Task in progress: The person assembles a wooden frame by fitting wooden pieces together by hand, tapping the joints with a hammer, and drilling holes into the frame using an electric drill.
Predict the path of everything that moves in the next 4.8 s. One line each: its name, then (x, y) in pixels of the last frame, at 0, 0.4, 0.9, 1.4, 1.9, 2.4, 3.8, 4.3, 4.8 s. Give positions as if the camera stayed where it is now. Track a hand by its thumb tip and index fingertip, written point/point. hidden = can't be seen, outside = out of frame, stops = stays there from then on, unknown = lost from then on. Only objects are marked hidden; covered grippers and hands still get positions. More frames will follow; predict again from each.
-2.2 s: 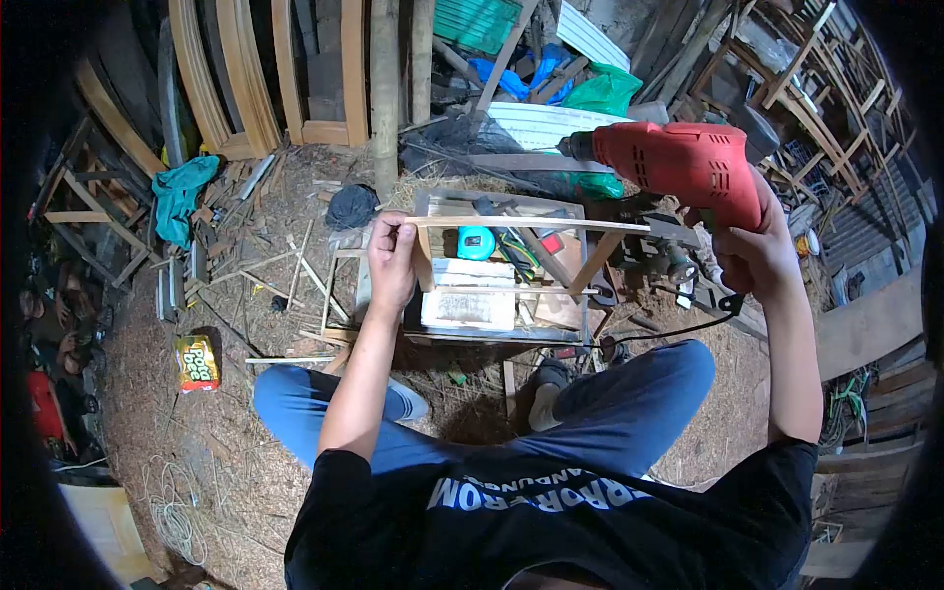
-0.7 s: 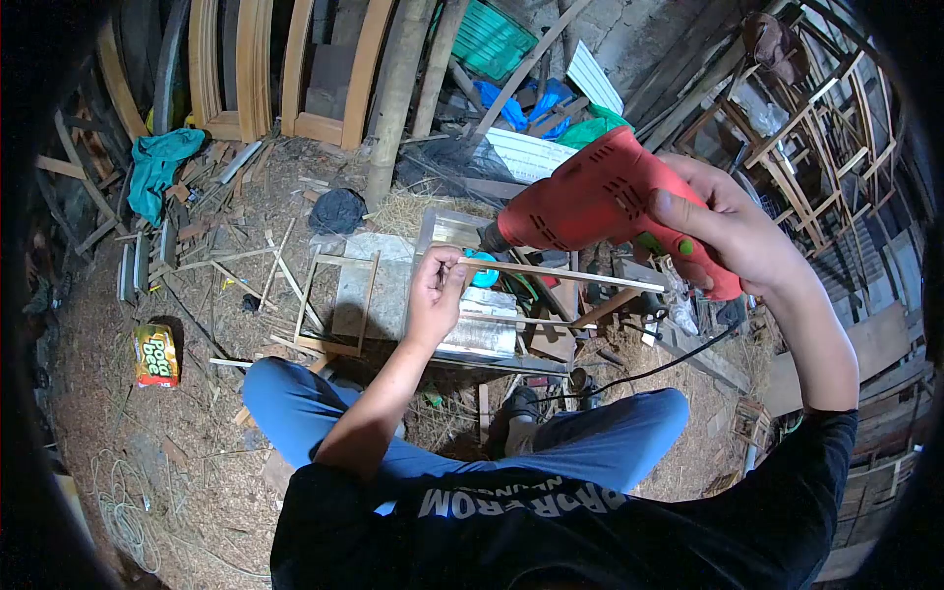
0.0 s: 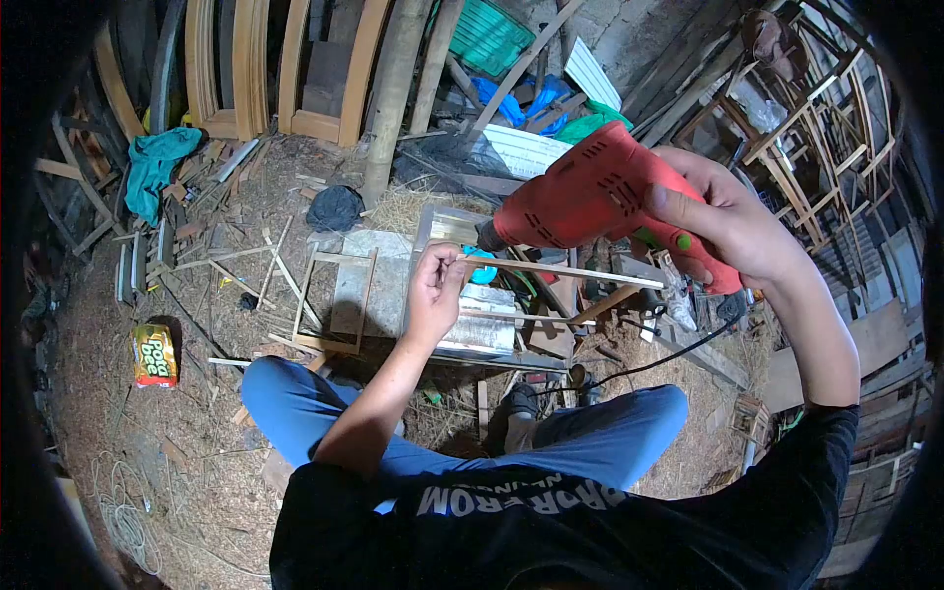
red electric drill: (602, 192) (602, 192) (599, 189) (598, 187) (598, 188) (590, 182) (574, 161) (577, 161) (583, 167)
right hand: (651, 186)/(633, 192) (649, 189)/(635, 196) (642, 186)/(625, 188) (644, 183)/(624, 186) (644, 183)/(624, 184) (631, 191)/(617, 180) (618, 192)/(587, 158) (621, 192)/(591, 159) (624, 197)/(601, 172)

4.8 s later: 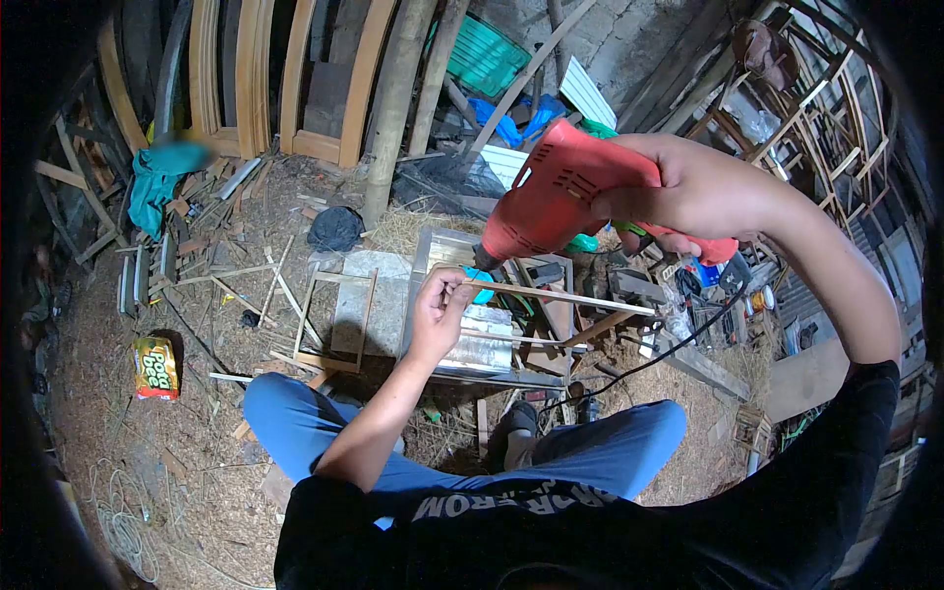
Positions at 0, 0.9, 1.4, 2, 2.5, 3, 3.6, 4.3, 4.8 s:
right hand: (607, 218)/(586, 195) (597, 222)/(591, 203) (597, 221)/(591, 201) (603, 225)/(579, 192) (602, 223)/(583, 196) (600, 223)/(580, 197) (599, 223)/(577, 197) (593, 224)/(581, 202) (587, 221)/(583, 205)

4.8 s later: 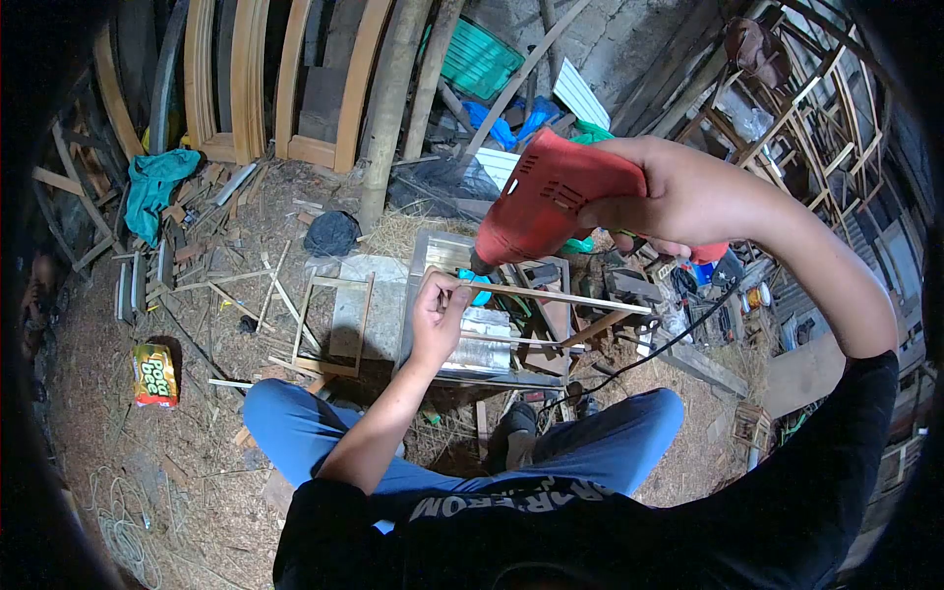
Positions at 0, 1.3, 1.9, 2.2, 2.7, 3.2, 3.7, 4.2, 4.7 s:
red electric drill: (553, 196) (550, 199) (550, 200) (550, 200) (550, 201) (551, 202) (550, 202) (554, 197) (627, 184)
right hand: (584, 221)/(579, 206) (586, 226)/(574, 209) (583, 227)/(570, 209) (581, 227)/(570, 206) (592, 229)/(569, 205) (581, 230)/(570, 211) (579, 222)/(572, 210) (583, 218)/(577, 210) (666, 193)/(651, 190)

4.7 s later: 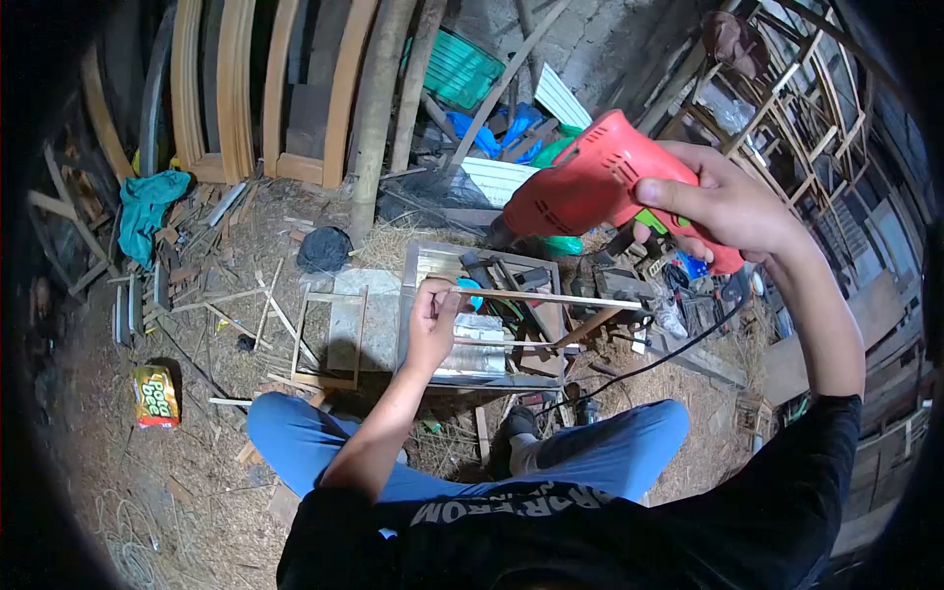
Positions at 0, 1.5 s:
red electric drill: (602, 183) (709, 403)
light wooden frame: (528, 317) (690, 340)
left hand: (455, 292)/(453, 286) (667, 313)/(661, 308)
right hand: (638, 189)/(626, 187) (706, 404)/(702, 399)

